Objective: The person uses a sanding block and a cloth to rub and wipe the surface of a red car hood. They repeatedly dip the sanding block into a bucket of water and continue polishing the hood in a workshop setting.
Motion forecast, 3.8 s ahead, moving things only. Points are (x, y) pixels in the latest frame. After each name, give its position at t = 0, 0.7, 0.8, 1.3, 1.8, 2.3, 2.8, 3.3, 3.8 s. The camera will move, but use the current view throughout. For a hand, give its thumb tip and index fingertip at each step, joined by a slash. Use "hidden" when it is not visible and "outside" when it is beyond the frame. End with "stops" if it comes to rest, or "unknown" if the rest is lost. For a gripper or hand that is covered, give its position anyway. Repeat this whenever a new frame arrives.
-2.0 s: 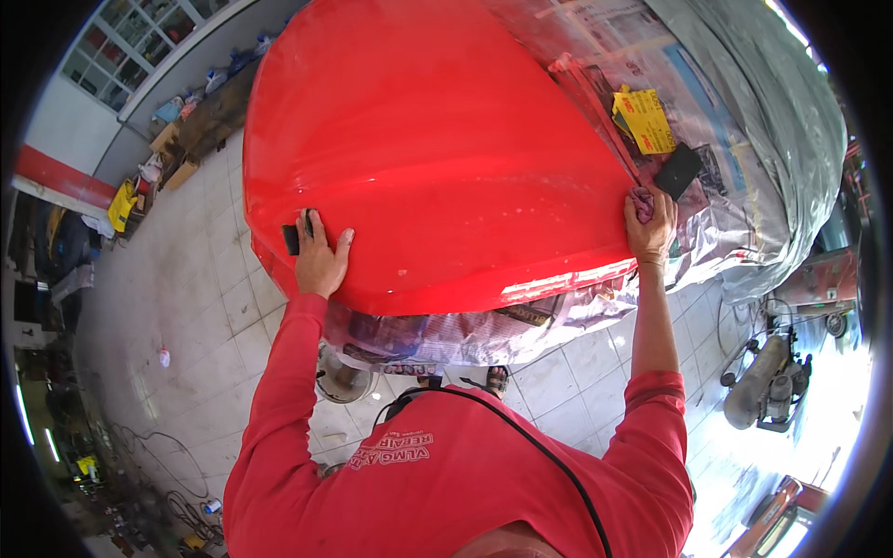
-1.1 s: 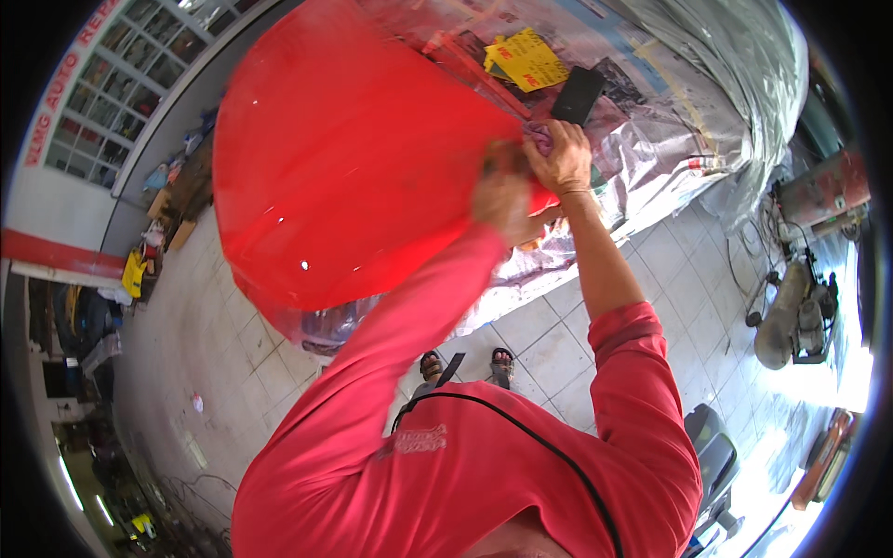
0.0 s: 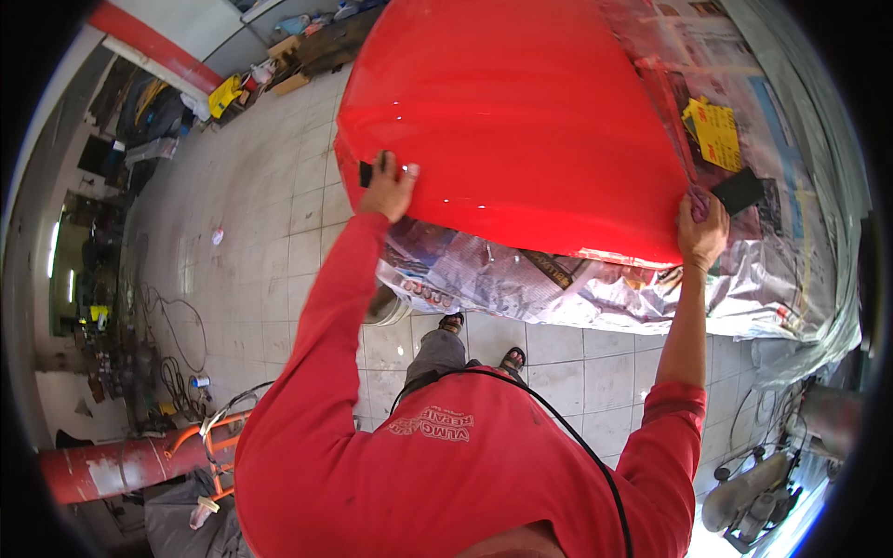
black sanding block with sandpaper: (370, 174) (381, 176) (352, 149) (352, 146) (348, 146) (350, 160) (341, 144) (338, 135) (340, 131)
pink cloth: (699, 206) (698, 215) (693, 207) (690, 206) (690, 204) (696, 202) (594, 174) stops
left hand: (423, 176)/(392, 155) (433, 182)/(400, 156) (392, 132)/(365, 129) (394, 142)/(374, 126) (388, 140)/(369, 126) (383, 135)/(357, 140) (369, 119)/(347, 128) (361, 111)/(348, 118) (369, 108)/(348, 114)
right hand: (687, 198)/(701, 191) (684, 202)/(705, 197) (680, 199)/(700, 194) (678, 195)/(700, 190) (673, 196)/(694, 189) (681, 192)/(703, 188) (577, 174)/(598, 156) stops

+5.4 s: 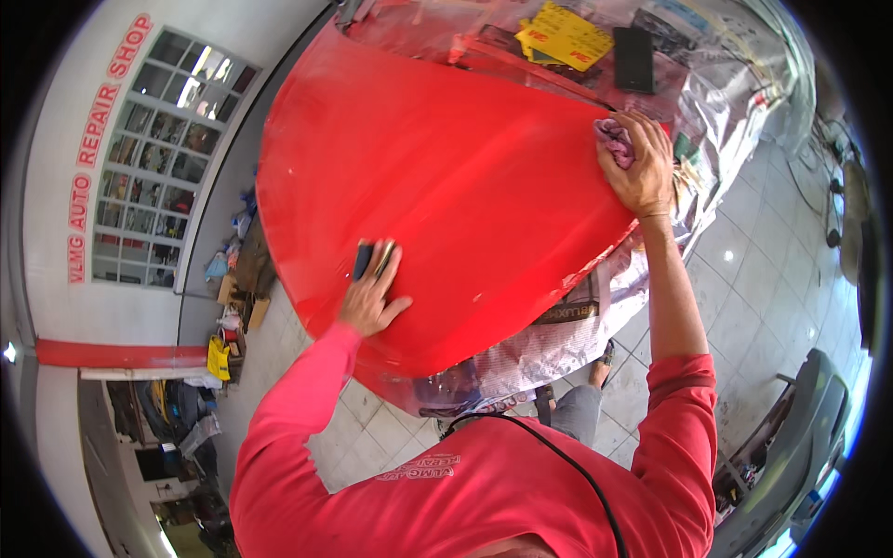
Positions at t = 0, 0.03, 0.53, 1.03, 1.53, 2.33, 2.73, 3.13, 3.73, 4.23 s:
black sanding block with sandpaper: (367, 261) (381, 243) (347, 285) (497, 120) hidden hidden hidden hidden hidden (416, 286)
pink cloth: (615, 142) (613, 142) (624, 131) (614, 136) (433, 415) (500, 408) (520, 408) (484, 436) (380, 434) (453, 242)
left hand: (412, 293)/(398, 241) (430, 276)/(417, 221) (398, 304)/(382, 260) (559, 158)/(530, 110) (441, 419)/(418, 407) (505, 407)/(499, 410) (518, 399)/(518, 402) (487, 434)/(483, 429) (376, 431)/(368, 423) (466, 243)/(432, 232)
right hand: (604, 142)/(614, 112) (602, 140)/(613, 110) (611, 138)/(624, 109) (603, 136)/(612, 109) (474, 224)/(486, 173) (404, 229)/(388, 182) (388, 235)/(358, 174) (412, 289)/(395, 248) (453, 435)/(440, 383) (759, 313)/(748, 274)

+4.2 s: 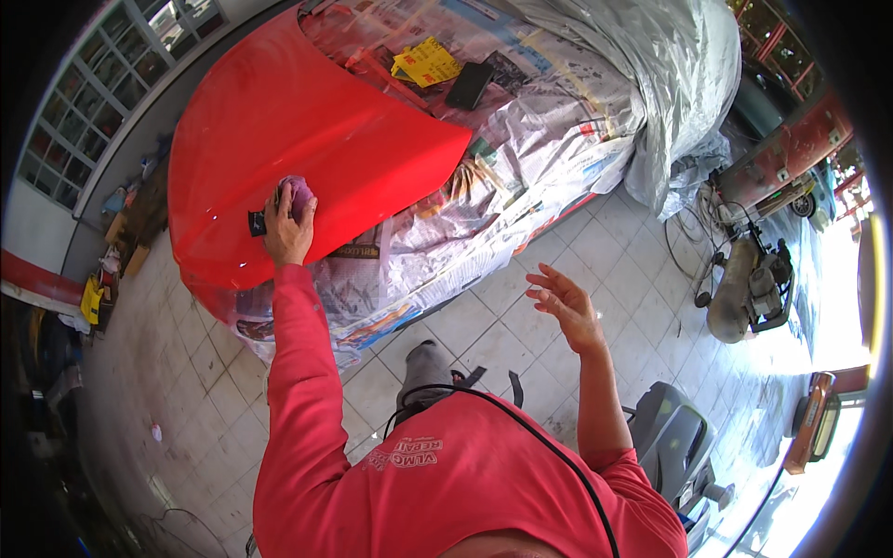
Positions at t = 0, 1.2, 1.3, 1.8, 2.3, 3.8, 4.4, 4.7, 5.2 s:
black sanding block with sandpaper: (260, 222) (322, 290) (346, 248) (380, 155) (392, 149) (349, 135) (426, 182) (344, 221) (333, 249)
pink cloth: (296, 197) (339, 184) (367, 159) (480, 34) (480, 43) (514, 96) (516, 90) (489, 63) (385, 152)
left hand: (304, 198)/(284, 186) (326, 284)/(314, 275) (351, 242)/(337, 233) (434, 141)/(389, 138) (449, 151)/(404, 133) (403, 130)/(359, 126) (465, 176)/(425, 154) (371, 197)/(345, 176) (360, 202)/(317, 222)
right hand: (537, 292)/(538, 268) (354, 192)/(345, 185) (382, 161)/(368, 157) (486, 27)/(458, 24) (487, 36)/(462, 38) (522, 97)/(495, 97) (523, 91)/(504, 93) (497, 71)/(473, 62) (400, 165)/(360, 149)

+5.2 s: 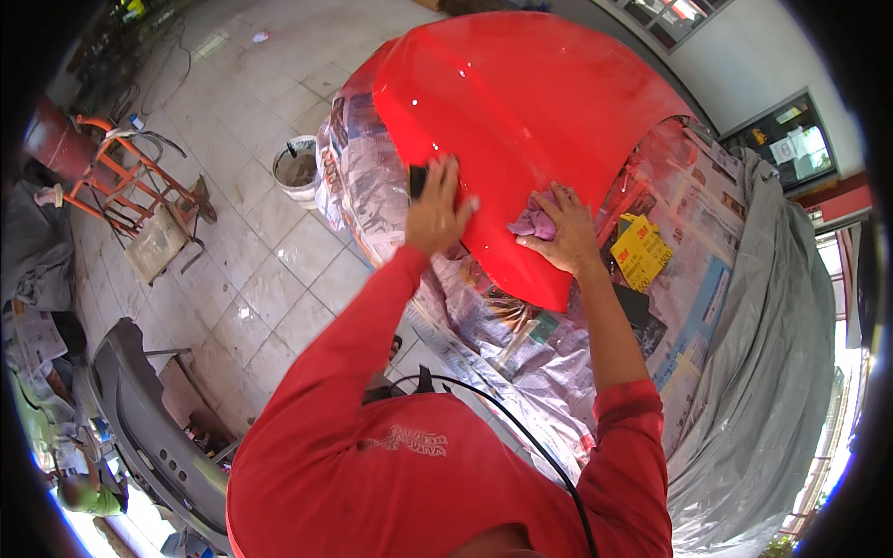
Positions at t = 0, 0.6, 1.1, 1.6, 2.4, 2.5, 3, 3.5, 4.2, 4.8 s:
black sanding block with sandpaper: (421, 181) (390, 159) (420, 203) (415, 189) (442, 214) (416, 171) (396, 154) (390, 142) (393, 146) (392, 158)
pink cloth: (534, 220) (514, 187) (520, 190) (520, 174) stops
left hand: (475, 201)/(447, 160) (455, 161)/(412, 136) (477, 198)/(431, 173) (474, 179)/(424, 157) (492, 232)/(465, 184) (466, 192)/(444, 150) (452, 177)/(429, 139) (447, 147)/(408, 119) (451, 147)/(410, 121) (448, 150)/(404, 130)
right hand: (523, 239)/(535, 194) (502, 203)/(520, 163) (504, 207)/(524, 169) (506, 189)/(523, 155) stops

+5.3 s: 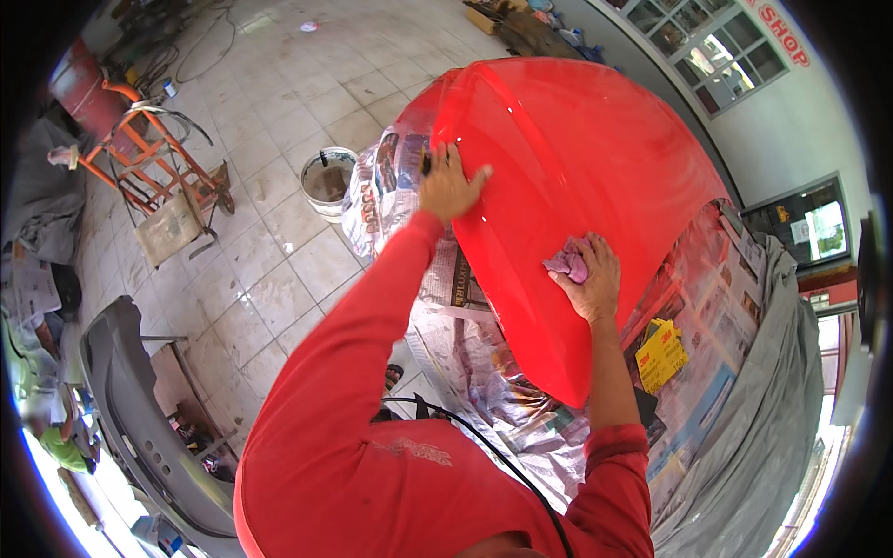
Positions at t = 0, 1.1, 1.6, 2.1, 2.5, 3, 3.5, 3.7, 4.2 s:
black sanding block with sandpaper: (428, 165) (422, 161) (426, 155) (428, 149) (433, 140) (448, 110) (452, 97) (453, 85) (458, 98)
pink cloth: (568, 261) (567, 253) (574, 270) (577, 266) (556, 248) (553, 254) (555, 250) (554, 243) (552, 236)
left hand: (488, 170)/(448, 145) (461, 180)/(453, 147) (466, 183)/(450, 137) (460, 189)/(457, 137) (464, 174)/(460, 131) (476, 137)/(473, 106) (480, 121)/(473, 96) (485, 113)/(476, 87) (478, 144)/(482, 111)
right hand: (551, 273)/(576, 238) (546, 266)/(572, 236) (550, 287)/(583, 259) (556, 281)/(588, 255) (532, 254)/(577, 248) (532, 261)/(577, 257) (534, 257)/(577, 254) (535, 252)/(577, 248) (534, 243)/(575, 244)

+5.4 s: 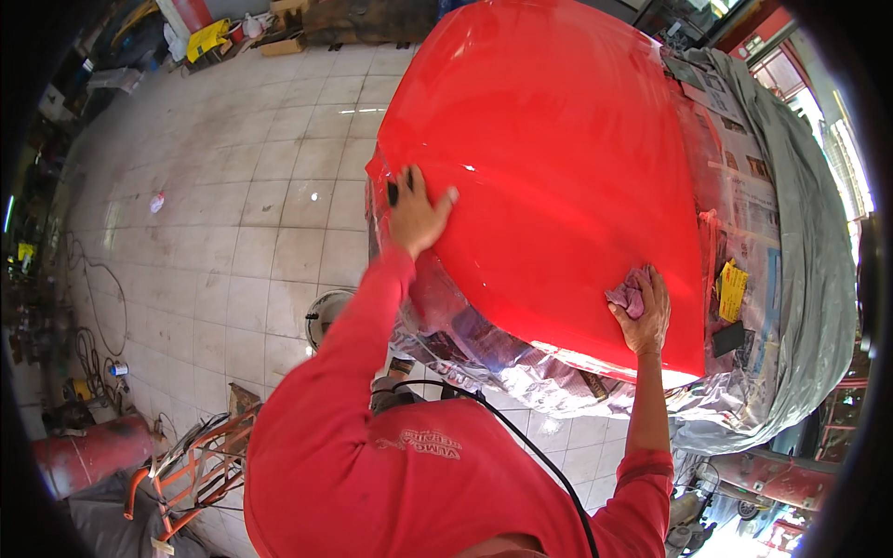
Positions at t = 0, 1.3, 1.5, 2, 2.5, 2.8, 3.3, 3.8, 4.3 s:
black sanding block with sandpaper: (396, 191) (451, 296) (559, 339) (599, 371) (645, 398) (654, 376) (681, 382) (679, 382) (644, 377)
pink cloth: (629, 293) (631, 295) (648, 306) (648, 306) (645, 300) (635, 292) stops
left hand: (454, 189)/(409, 167) (519, 293)/(472, 257) (562, 338)/(575, 278) (594, 371)/(631, 338) (630, 308)/(663, 282) (622, 300)/(651, 272) stops
right hand: (609, 303)/(638, 271) (610, 294)/(651, 262) (583, 364)/(599, 322) (602, 383)/(603, 367) (646, 390)/(657, 389) (647, 363)/(668, 370) (681, 361)/(694, 369) (676, 364)/(692, 373) (641, 360)/(657, 371)

